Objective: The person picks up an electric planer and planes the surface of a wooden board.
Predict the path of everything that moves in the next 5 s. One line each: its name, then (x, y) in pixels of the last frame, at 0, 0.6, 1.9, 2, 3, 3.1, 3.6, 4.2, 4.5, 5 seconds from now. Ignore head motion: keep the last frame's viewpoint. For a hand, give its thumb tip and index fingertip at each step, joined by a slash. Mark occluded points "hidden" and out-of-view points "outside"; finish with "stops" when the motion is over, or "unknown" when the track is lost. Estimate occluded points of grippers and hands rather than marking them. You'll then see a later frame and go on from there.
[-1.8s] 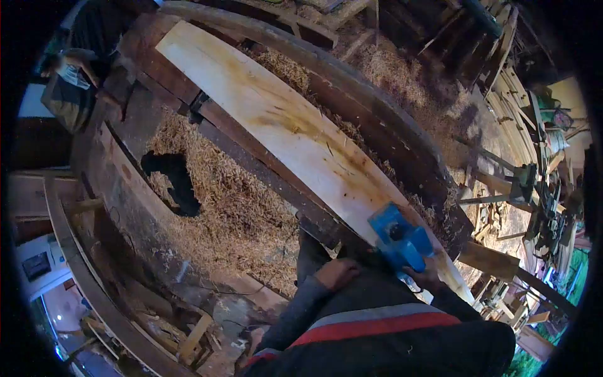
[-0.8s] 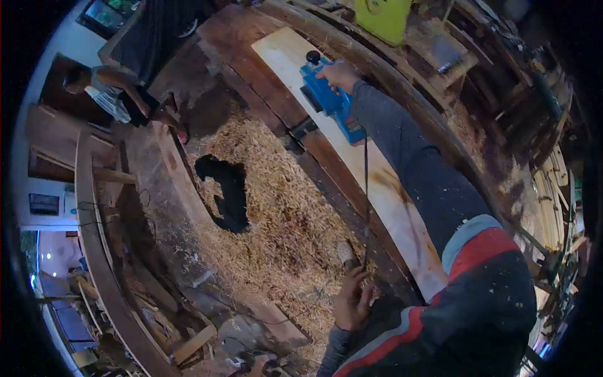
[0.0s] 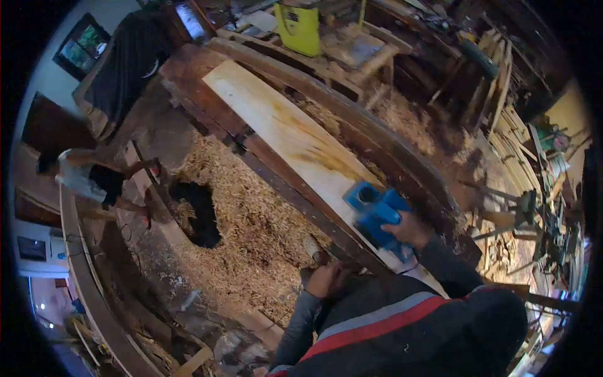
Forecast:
blue electric planer: (380, 216) (453, 324) (402, 264) (379, 254) (232, 136) (238, 142) (347, 244) (267, 168) (218, 123) (185, 96)
long pale wooden board: (311, 158) (351, 188) (299, 186) stops
black power cord: (363, 271) (380, 287) (290, 311) (289, 297) (276, 212) (278, 218) (274, 311) (286, 250) (251, 193) (216, 148)
left hand: (347, 272)/(346, 266) (390, 186)/(387, 178) (324, 293)/(316, 288) (349, 290)/(340, 283) (282, 267)/(280, 266) (271, 277)/(269, 275) (273, 301)/(269, 301) (238, 248)/(238, 249) (215, 228)/(220, 232) (210, 196)/(210, 197)
right hand: (383, 226)/(384, 213) (458, 331)/(457, 334) (411, 265)/(413, 260) (388, 252)/(389, 248) (217, 120)/(226, 125) (224, 129)/(232, 133) (352, 244)/(356, 243) (260, 162)/(267, 168) (211, 114)/(220, 121) (172, 83)/(179, 87)

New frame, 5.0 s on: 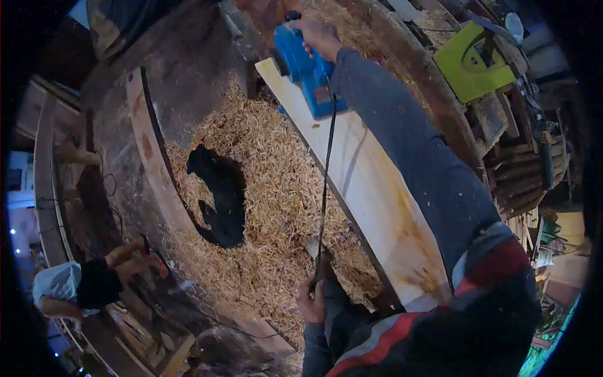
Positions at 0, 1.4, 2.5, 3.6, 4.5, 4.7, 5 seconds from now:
blue electric planer: (306, 66) (441, 324) (302, 79) (448, 327) (413, 227) (372, 158) (319, 90)
black power cord: (325, 188) (391, 357) (319, 204) (393, 366) (387, 305) (371, 268) (344, 201)
left hand: (319, 284)/(313, 279) (366, 347)/(362, 344) (308, 302)/(307, 299) (365, 364)/(360, 360) (321, 314)/(319, 313) (307, 299)/(305, 298) (299, 277)/(297, 275)
right hand: (290, 25)/(298, 40) (443, 338)/(443, 327) (282, 34)/(289, 48) (447, 336)/(446, 321) (413, 220)/(410, 215) (366, 134)/(368, 142) (303, 48)/(316, 66)

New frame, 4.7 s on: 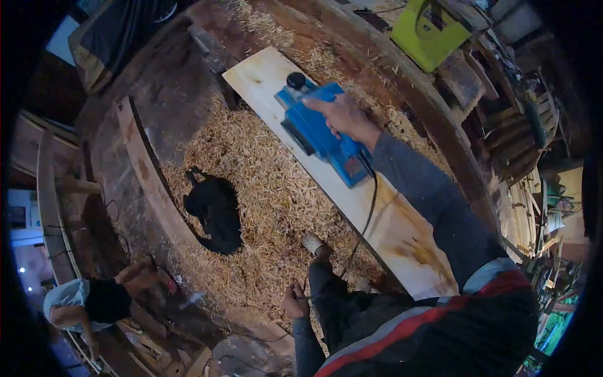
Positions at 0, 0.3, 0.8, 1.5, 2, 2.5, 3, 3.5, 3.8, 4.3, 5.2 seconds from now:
blue electric planer: (322, 127) (270, 82) (293, 106) (449, 293) (373, 181) (271, 71) (283, 84) (428, 212) (466, 281) (456, 253) (294, 75)
black power cord: (358, 245) (321, 183) (322, 222) (409, 334) (386, 280) (313, 186) (313, 195) (392, 307) (422, 328) (413, 314) (331, 197)
left hand: (297, 283)/(296, 284) (287, 261)/(285, 260) (286, 293)/(283, 289) (362, 324)/(357, 321) (315, 303)/(313, 301) (290, 260)/(289, 260) (283, 271)/(280, 267) (323, 300)/(319, 297) (381, 316)/(377, 310) (353, 300)/(350, 297) (271, 256)/(269, 255)
right hand: (310, 106)/(317, 115) (249, 50)/(264, 63) (276, 80)/(286, 90) (452, 300)/(451, 291) (364, 159)/(378, 181) (247, 50)/(258, 56) (264, 51)/(272, 58) (425, 214)/(422, 200) (470, 297)/(469, 284) (459, 264)/(455, 254) (280, 46)/(294, 60)

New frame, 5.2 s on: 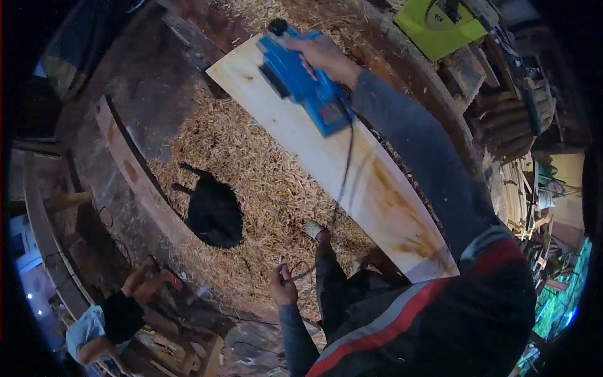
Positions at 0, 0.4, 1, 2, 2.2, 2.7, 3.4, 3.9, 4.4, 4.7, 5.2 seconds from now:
blue electric planer: (301, 80) (274, 67) (436, 213) (458, 262) (445, 236) (398, 185) (466, 296) (466, 285) (455, 257) (433, 222) (408, 189)
black power cord: (339, 203) (301, 173) (396, 292) (411, 307) (409, 295) (378, 260) (440, 320) (416, 314) (411, 307) (401, 292) (378, 255)
left hand: (285, 267)/(283, 265) (286, 268)/(283, 263) (337, 305)/(331, 302) (377, 297)/(373, 295) (358, 303)/(355, 301) (342, 310)/(337, 308) (408, 312)/(408, 305) (384, 310)/(381, 303) (367, 309)/(362, 307) (359, 310)/(355, 306) (354, 310)/(350, 306)
right hand: (283, 44)/(300, 61) (241, 26)/(237, 30) (435, 215)/(432, 206) (460, 275)/(456, 265) (444, 237)/(438, 231) (391, 156)/(390, 166) (468, 312)/(469, 302) (467, 303)/(467, 294) (458, 268)/(453, 256) (429, 216)/(429, 218) (399, 166)/(405, 177)

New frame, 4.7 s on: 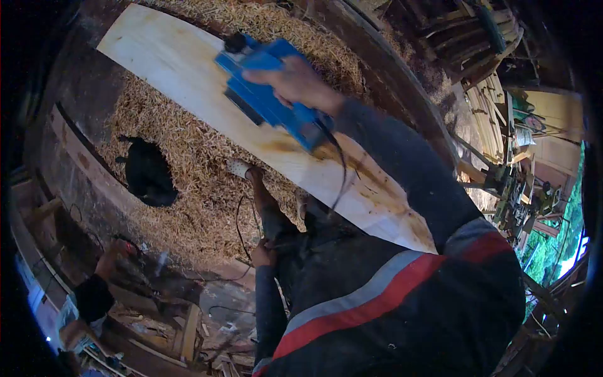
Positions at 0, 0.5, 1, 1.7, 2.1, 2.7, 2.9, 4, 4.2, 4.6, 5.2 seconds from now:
blue electric planer: (271, 90) (214, 58) (375, 198) (270, 140) (163, 76) (309, 194) (353, 221) (119, 93) (99, 78) (96, 56) (172, 112)
black power cord: (325, 219) (285, 174) (332, 245) (335, 222) (249, 159) (318, 242) (310, 242) (233, 173) (200, 162) (168, 134) (243, 202)
left hand: (272, 244)/(268, 240) (266, 243)/(262, 240) (277, 250)/(274, 248) (273, 246)/(270, 247) (261, 246)/(258, 247) (275, 269)/(273, 268) (275, 266)/(274, 266) (228, 254)/(224, 251) (199, 246)/(197, 243) (193, 234)/(186, 228) (240, 254)/(238, 253)
right hand: (249, 78)/(265, 87) (178, 37)/(205, 48) (384, 226)/(384, 209) (263, 145)/(264, 128) (128, 64)/(145, 61) (307, 202)/(309, 187) (360, 241)/(360, 223) (102, 83)/(118, 84) (83, 68)/(97, 68) (73, 49)/(84, 47) (155, 108)/(175, 102)

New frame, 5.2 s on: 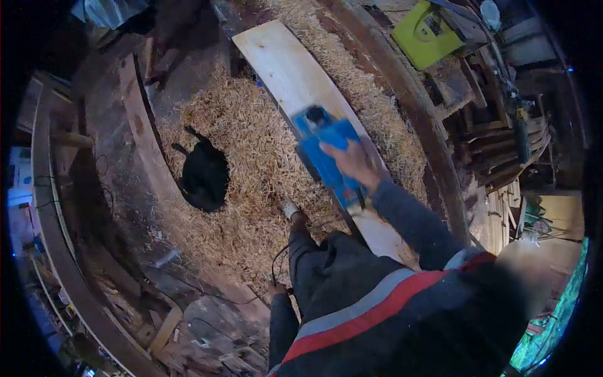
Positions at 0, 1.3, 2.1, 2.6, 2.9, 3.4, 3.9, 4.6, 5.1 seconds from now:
blue electric planer: (330, 156) (267, 76) (234, 35) (342, 156) (395, 241) (389, 225) (328, 110) (268, 35) (338, 105)
black power cord: (297, 238) (272, 187) (263, 164) (296, 219) (321, 250) (325, 252) (282, 212) (271, 141) (295, 226)
left hand: (278, 280)/(274, 280) (253, 247)/(256, 250) (254, 242)/(251, 239) (252, 257)/(250, 259) (280, 263)/(276, 264) (283, 270)/(281, 269) (265, 263)/(264, 267) (248, 236)/(250, 237) (250, 265)/(245, 264)
right hand: (324, 146)/(330, 148) (256, 61)/(270, 73) (221, 17)/(235, 28) (341, 159)/(347, 156) (396, 260)/(399, 251) (390, 240)/(390, 231) (313, 95)/(326, 112) (255, 8)/(260, 16) (330, 91)/(335, 97)

